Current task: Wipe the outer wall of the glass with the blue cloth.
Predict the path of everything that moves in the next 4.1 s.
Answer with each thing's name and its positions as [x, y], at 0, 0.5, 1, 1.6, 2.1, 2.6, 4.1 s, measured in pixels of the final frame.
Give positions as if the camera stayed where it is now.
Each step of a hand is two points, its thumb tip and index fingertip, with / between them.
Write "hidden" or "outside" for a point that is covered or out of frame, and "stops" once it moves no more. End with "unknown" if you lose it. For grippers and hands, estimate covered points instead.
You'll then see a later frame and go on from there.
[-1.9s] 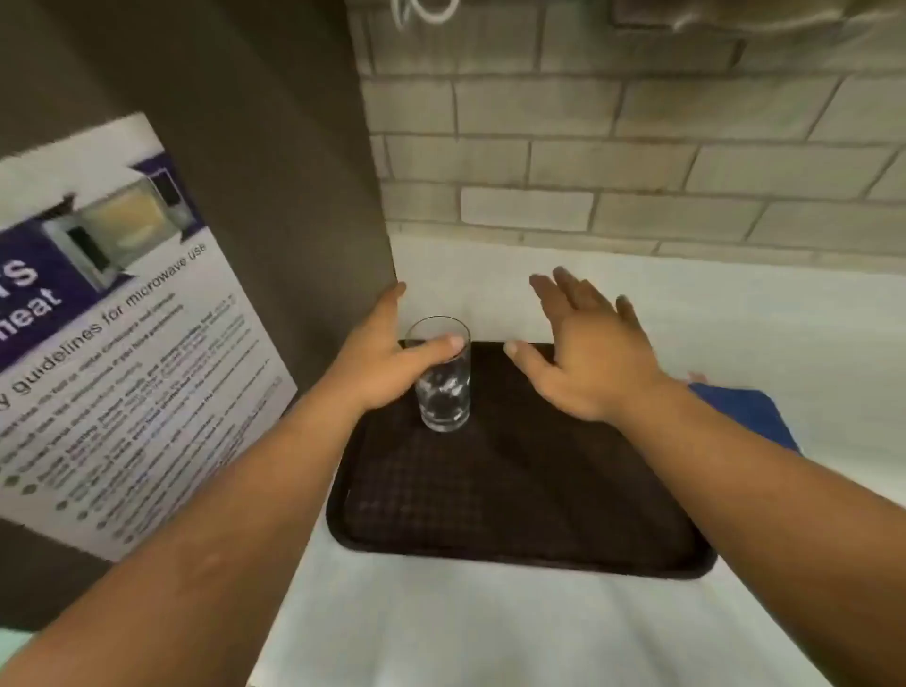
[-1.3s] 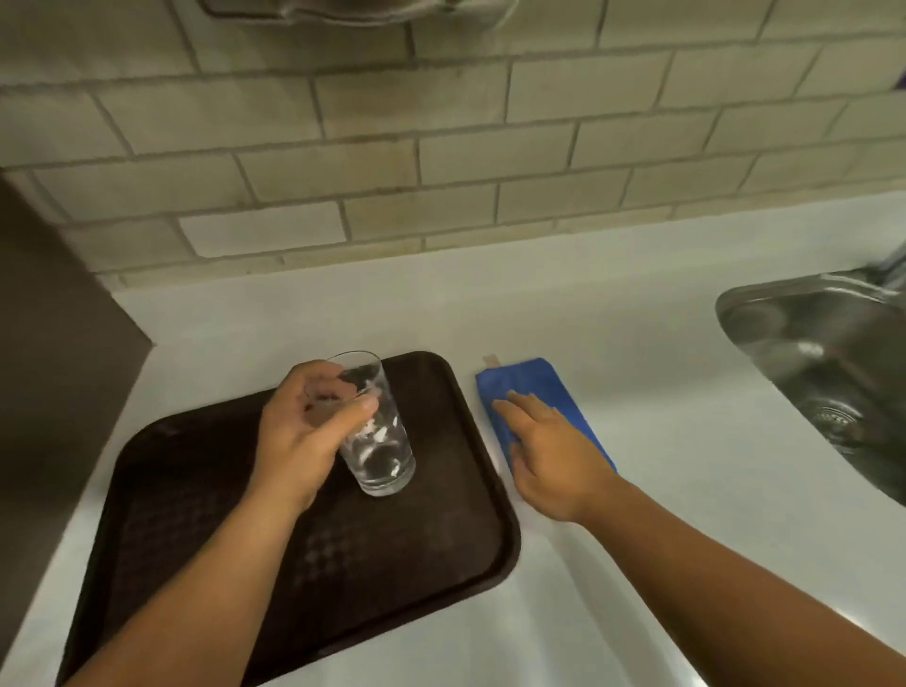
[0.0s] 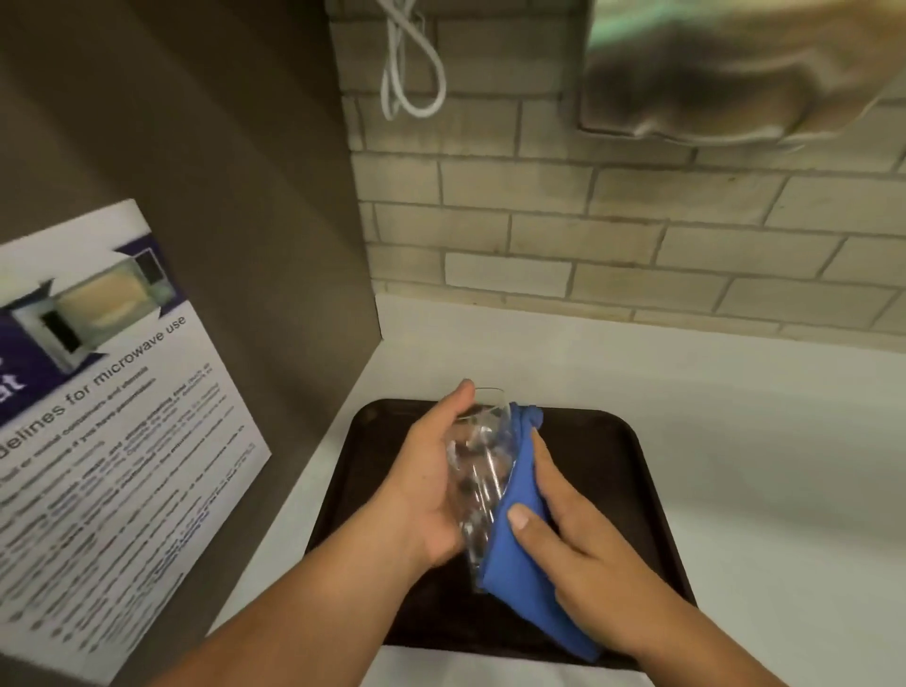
clear drinking glass: [481, 484] [495, 470] [513, 464] [475, 434] [501, 451] [495, 455] [500, 438]
blue cloth: [524, 535] [514, 490] [519, 441] [518, 481] [512, 436] [505, 446] [519, 419]
left hand: [477, 383]/[530, 428] [508, 372]/[544, 416] [483, 363]/[537, 397] [461, 336]/[508, 388] [461, 358]/[521, 396] [478, 355]/[527, 407] [489, 343]/[525, 394]
right hand: [505, 501]/[508, 420] [507, 438]/[498, 390] [517, 386]/[496, 359] [503, 437]/[481, 393] [499, 380]/[482, 361] [497, 387]/[490, 381] [521, 358]/[500, 381]

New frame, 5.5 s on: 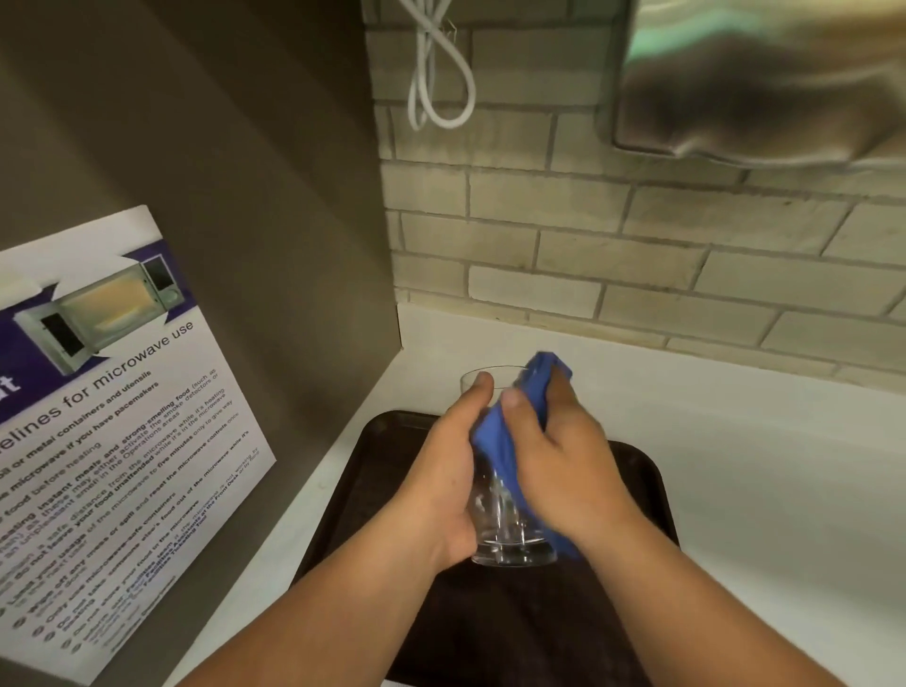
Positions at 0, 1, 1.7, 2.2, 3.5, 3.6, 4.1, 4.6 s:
clear drinking glass: [505, 469] [494, 452] [511, 456] [505, 442] [507, 446] [494, 432] [492, 423] [492, 422]
blue cloth: [518, 450] [511, 451] [541, 427] [532, 421] [539, 420] [536, 437] stops
left hand: [501, 375]/[544, 419] [475, 364]/[528, 409] [475, 364]/[537, 409] [475, 349]/[528, 397] [472, 368]/[524, 411] [463, 356]/[515, 397] [473, 346]/[523, 390] [473, 343]/[517, 385]
right hand: [514, 385]/[510, 382] [505, 383]/[496, 392] [546, 365]/[512, 391] [540, 356]/[511, 383] [544, 363]/[515, 397] [524, 390]/[495, 407] [529, 381]/[498, 386] [526, 381]/[498, 390]

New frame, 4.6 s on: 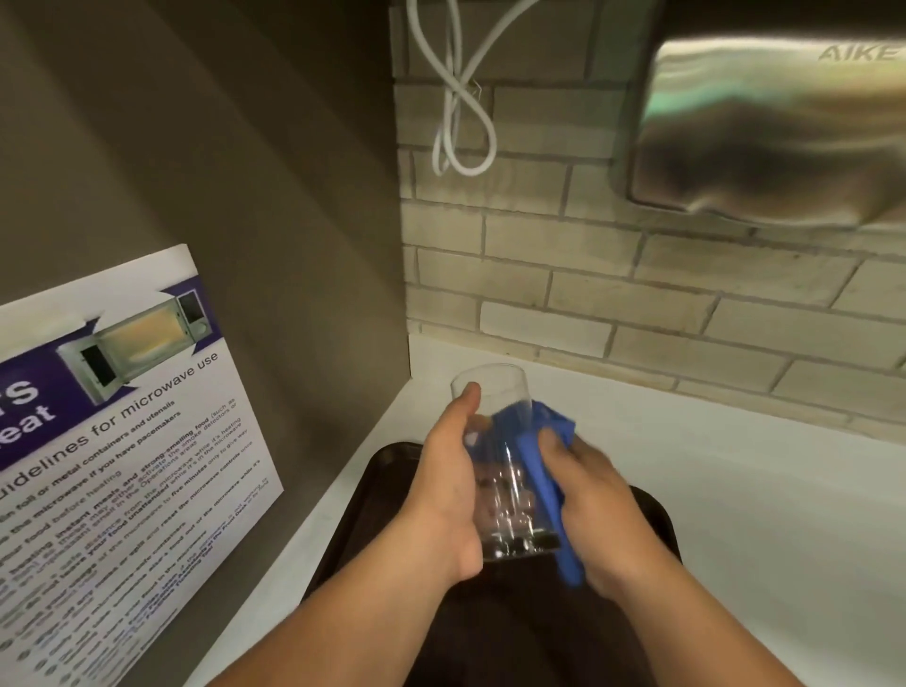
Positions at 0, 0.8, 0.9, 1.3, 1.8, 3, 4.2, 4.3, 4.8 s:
clear drinking glass: [504, 463] [508, 475] [486, 464] [507, 469] [515, 467] [528, 487] [493, 464] [495, 465] [481, 458]
blue cloth: [541, 479] [547, 481] [532, 518] [540, 453] [538, 445] [552, 449] [529, 490] [527, 489] [510, 481]
left hand: [487, 384]/[529, 426] [487, 397]/[523, 438] [482, 389]/[508, 426] [472, 383]/[536, 426] [469, 402]/[524, 425] [496, 414]/[553, 440] [469, 387]/[511, 433] [477, 392]/[527, 433] [451, 384]/[510, 433]
right hand: [539, 424]/[510, 430] [550, 421]/[518, 442] [509, 478]/[499, 459] [551, 383]/[524, 414] [540, 379]/[524, 392] [551, 384]/[533, 399] [509, 465]/[510, 404] [494, 469]/[504, 412] [482, 466]/[485, 445]

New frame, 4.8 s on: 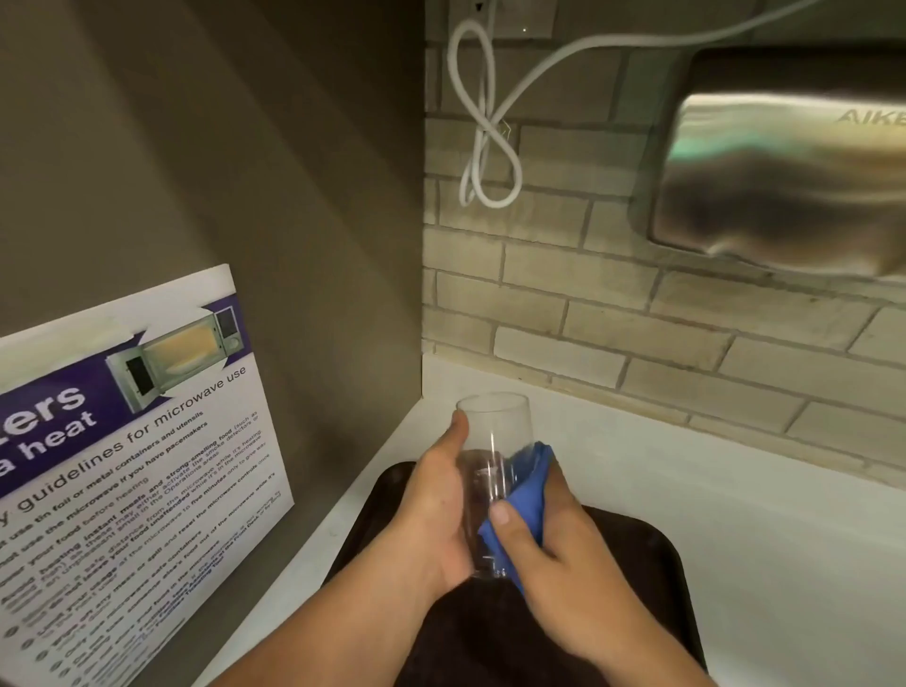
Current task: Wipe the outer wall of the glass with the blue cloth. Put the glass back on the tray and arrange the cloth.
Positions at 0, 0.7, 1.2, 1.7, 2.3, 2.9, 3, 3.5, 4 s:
clear drinking glass: [494, 484] [514, 503] [521, 506] [526, 520] [506, 483] [454, 438] [433, 465] [444, 553] [444, 553]
blue cloth: [522, 510] [538, 477] [544, 461] [540, 460] [525, 434] [501, 555] [532, 552] [533, 458] [565, 445]
left hand: [467, 409]/[523, 460] [477, 420]/[539, 459] [478, 426]/[548, 456] [500, 438]/[553, 483] [468, 417]/[521, 445] [498, 428]/[458, 408] [476, 457]/[439, 435] [464, 478]/[460, 436] [561, 368]/[566, 371]
right hand: [496, 493]/[498, 471] [544, 410]/[528, 439] [549, 406]/[537, 418] [544, 414]/[535, 438] [532, 395]/[517, 425] [545, 481]/[495, 502] [569, 459]/[503, 502] [555, 441]/[517, 431] [597, 440]/[565, 428]

